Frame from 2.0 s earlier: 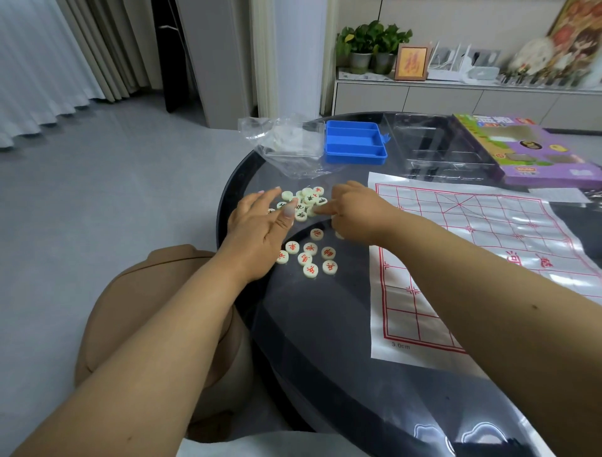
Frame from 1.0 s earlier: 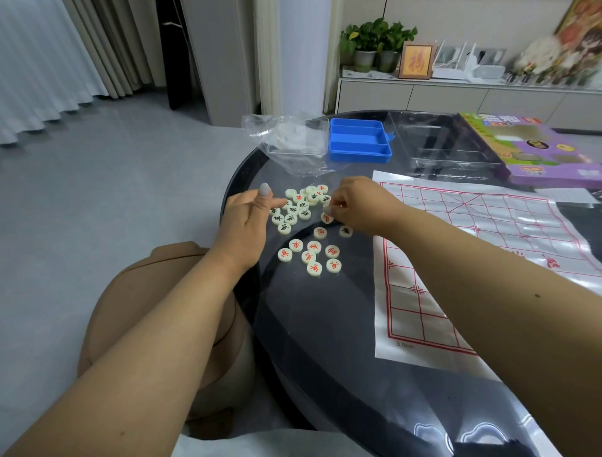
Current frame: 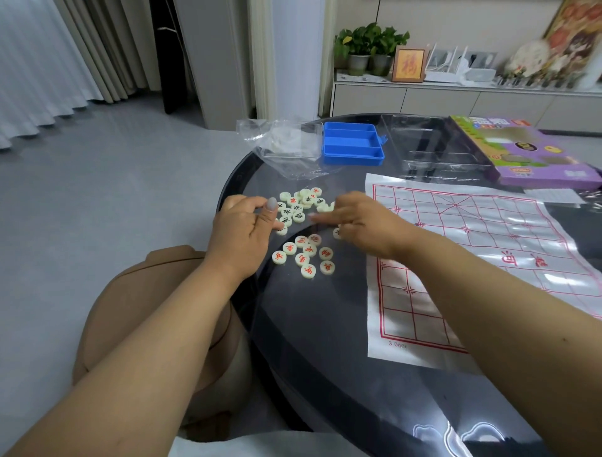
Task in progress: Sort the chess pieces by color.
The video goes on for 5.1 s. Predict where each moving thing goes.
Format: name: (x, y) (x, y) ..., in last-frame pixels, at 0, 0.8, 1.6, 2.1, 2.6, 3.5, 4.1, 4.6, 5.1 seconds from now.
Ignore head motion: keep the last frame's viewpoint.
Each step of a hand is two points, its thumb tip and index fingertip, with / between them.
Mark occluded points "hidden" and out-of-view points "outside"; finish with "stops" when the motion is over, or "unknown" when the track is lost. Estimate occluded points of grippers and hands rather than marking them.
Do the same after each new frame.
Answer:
round chess piece with red character: hidden hidden (333, 216) (332, 224) (317, 238) (332, 243) stops
round chess piece with black character: hidden hidden hidden hidden hidden (334, 213) (336, 220) (321, 226) (321, 226)
left hand: (271, 198)/(278, 213) (273, 197)/(280, 201) (270, 197)/(281, 201) (270, 197)/(284, 205) (267, 193)/(283, 208) (269, 196)/(286, 216) stops
right hand: (338, 218)/(308, 210) (338, 224)/(350, 220) (324, 221)/(339, 207) (331, 214)/(346, 229) (335, 227)/(315, 225) (333, 219)/(338, 207) (334, 208)/(338, 211) (331, 211)/(325, 206) (333, 202)/(339, 213)

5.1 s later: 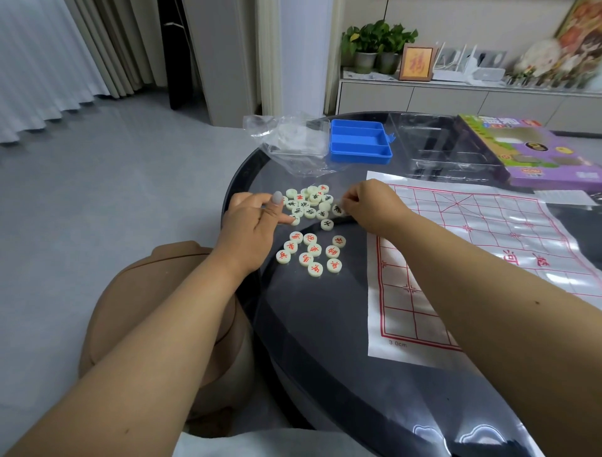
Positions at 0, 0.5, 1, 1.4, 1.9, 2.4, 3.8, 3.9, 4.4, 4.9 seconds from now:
round chess piece with red character: hidden hidden (331, 210) (333, 210) (332, 209) (315, 229) stops
left hand: (276, 191)/(292, 213) (274, 190)/(292, 213) (274, 191)/(291, 214) (273, 191)/(291, 213) (272, 189)/(291, 215) (274, 194)/(291, 212) (260, 185)/(275, 207) stops
right hand: (340, 200)/(346, 211) (334, 199)/(320, 190) (331, 209)/(327, 202) (341, 195)/(343, 201) (330, 207)/(329, 200) (317, 219)/(307, 214) (343, 182)/(338, 179) (345, 190)/(343, 182) (346, 194)/(344, 193) (342, 205)/(337, 200)

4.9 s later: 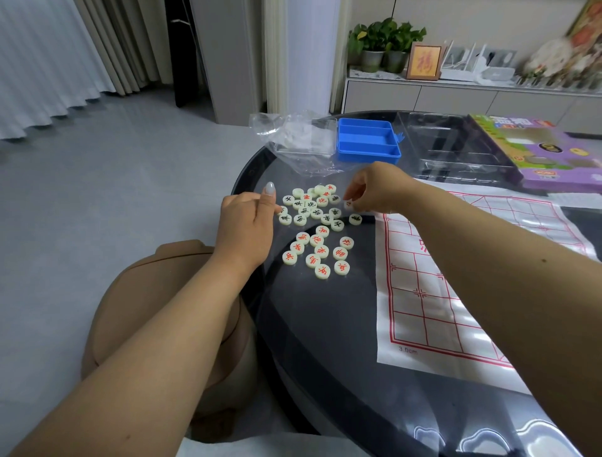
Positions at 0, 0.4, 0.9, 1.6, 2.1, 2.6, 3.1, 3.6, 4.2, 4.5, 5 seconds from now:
round chess piece with red character: (348, 204) (314, 211) (312, 232) (312, 232) (312, 232) (312, 232) (312, 232) (312, 232) (312, 232) (312, 232) hidden
left hand: (266, 183)/(282, 208) (265, 183)/(283, 208) (263, 183)/(281, 208) (250, 180)/(276, 202) (246, 179)/(273, 200) (255, 178)/(281, 204) (264, 182)/(297, 219) (274, 188)/(293, 194) (257, 177)/(288, 198) (258, 177)/(286, 198) (247, 176)/(280, 197)
right hand: (349, 205)/(344, 200) (311, 214)/(312, 206) (336, 187)/(333, 184) (306, 198)/(311, 193) (320, 181)/(312, 178) (303, 201)/(299, 192) (309, 214)/(308, 209) (302, 221)/(301, 214) (309, 195)/(312, 183) (318, 190)/(317, 186) (299, 196)/(299, 197)

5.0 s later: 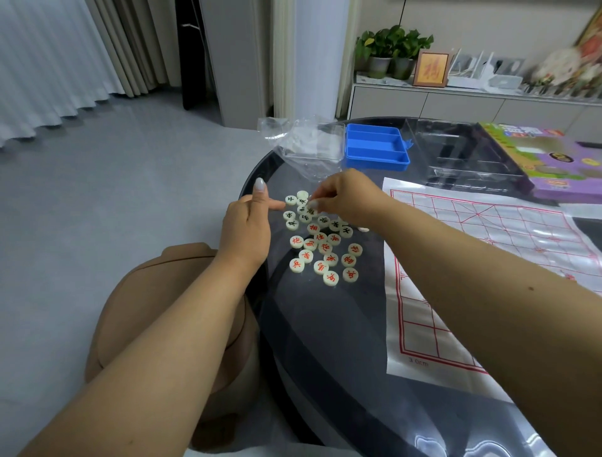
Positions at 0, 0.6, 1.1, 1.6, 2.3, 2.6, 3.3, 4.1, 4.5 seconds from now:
round chess piece with red character: hidden hidden hidden hidden hidden (332, 206) (287, 226) (285, 234) (285, 234)
round chess piece with black character: hidden hidden (315, 199) (315, 199) (315, 199) (315, 199) (318, 200) (320, 200) (328, 197)
left hand: (257, 181)/(289, 202) (256, 181)/(289, 212) (291, 192)/(302, 209) (277, 188)/(295, 193) (265, 181)/(294, 203) (267, 183)/(298, 216) (252, 181)/(288, 204) (254, 180)/(282, 210) (254, 181)/(282, 210)
right hand: (308, 202)/(308, 202) (308, 212)/(299, 211) (340, 224)/(315, 227) (332, 201)/(338, 193) (297, 225)/(293, 224) (343, 193)/(335, 188) (284, 227)/(284, 221) (319, 201)/(319, 195) (332, 189)/(334, 192)

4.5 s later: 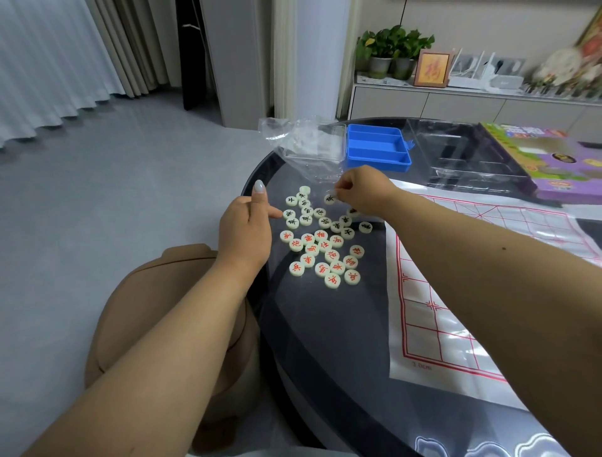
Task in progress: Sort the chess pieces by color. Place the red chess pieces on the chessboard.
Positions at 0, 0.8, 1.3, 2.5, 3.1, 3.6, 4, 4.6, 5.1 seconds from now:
round chess piece with red character: (350, 262) (350, 262) (350, 262) (350, 262) (350, 262) (346, 262) (344, 260) (501, 304) hidden
round chess piece with red character: (295, 244) (295, 244) (295, 244) (295, 244) (295, 244) (301, 250) (300, 248) (474, 298) hidden
round chess piece with red character: (286, 236) (286, 236) (286, 236) (286, 236) (286, 236) (292, 243) (349, 260) (457, 292) hidden
round chess piece with black character: (305, 190) (319, 190) (323, 198) hidden hidden hidden hidden hidden hidden
left hand: (255, 182)/(284, 212) (261, 183)/(286, 207) (261, 183)/(287, 214) (295, 197)/(313, 208) (291, 216)/(299, 210) (303, 257)/(305, 242) (303, 251)/(300, 243) (481, 299)/(466, 283) (487, 303)/(470, 272)
right hand: (334, 190)/(335, 194) (320, 184)/(315, 184) (335, 183)/(314, 185) (361, 216)/(345, 212) (366, 251)/(348, 239) (347, 267)/(338, 252) (343, 263)/(338, 249) (501, 308)/(499, 297) (517, 314)/(510, 288)

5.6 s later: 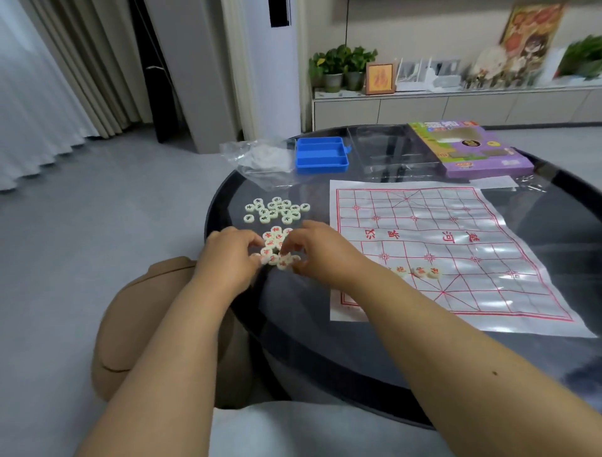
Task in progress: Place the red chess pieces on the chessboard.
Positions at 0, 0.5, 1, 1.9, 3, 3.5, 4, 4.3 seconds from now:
round chess piece with red character: (266, 253) (267, 255) (265, 260) (325, 245) hidden hidden hidden hidden
round chess piece with red character: (282, 264) (282, 264) (282, 264) hidden hidden (264, 259) hidden hidden
round chess piece with red character: (294, 260) (287, 266) (288, 266) (363, 240) hidden hidden hidden hidden
round chess piece with red character: (273, 259) (262, 263) (256, 264) hidden hidden hidden hidden hidden
left hand: (265, 256)/(264, 242) (267, 261)/(272, 248) (267, 258)/(269, 249) (330, 243)/(326, 237) (356, 246)/(351, 232) (270, 256)/(263, 255) (271, 247)/(269, 239) (284, 238)/(276, 231)
right hand: (289, 264)/(280, 249) (285, 271)/(279, 259) (288, 270)/(281, 255) (361, 239)/(355, 230) (367, 252)/(365, 230) (288, 252)/(288, 236) (277, 249)/(293, 248) (293, 239)/(300, 236)

